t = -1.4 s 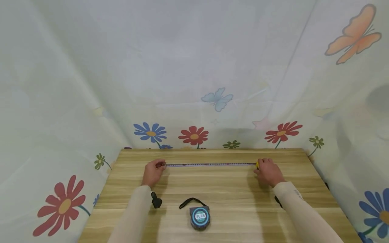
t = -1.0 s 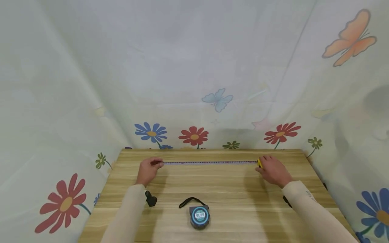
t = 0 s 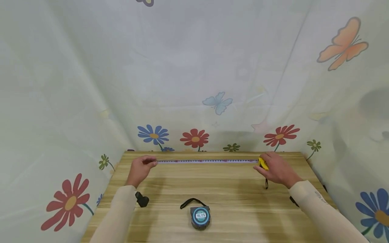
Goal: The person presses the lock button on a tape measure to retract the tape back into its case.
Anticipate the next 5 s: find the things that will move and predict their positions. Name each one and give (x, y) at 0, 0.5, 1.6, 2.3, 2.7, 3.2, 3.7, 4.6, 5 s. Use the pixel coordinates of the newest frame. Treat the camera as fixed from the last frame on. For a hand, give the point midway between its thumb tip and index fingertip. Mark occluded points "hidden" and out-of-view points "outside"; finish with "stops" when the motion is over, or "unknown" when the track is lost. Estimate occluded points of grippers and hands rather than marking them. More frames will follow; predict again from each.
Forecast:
left hand: (154, 159) (152, 160) (149, 158) (148, 158) stops
right hand: (252, 165) (252, 165) (249, 168) (247, 171) (247, 175) (247, 173) (250, 175) (247, 166) (246, 165)

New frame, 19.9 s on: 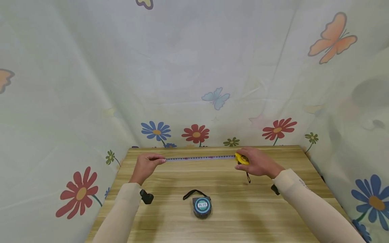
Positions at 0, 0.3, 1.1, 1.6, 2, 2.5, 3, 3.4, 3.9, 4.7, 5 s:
left hand: (163, 158) (164, 158) (165, 158) (166, 158) (166, 158) (168, 158) (168, 158) (169, 157) stops

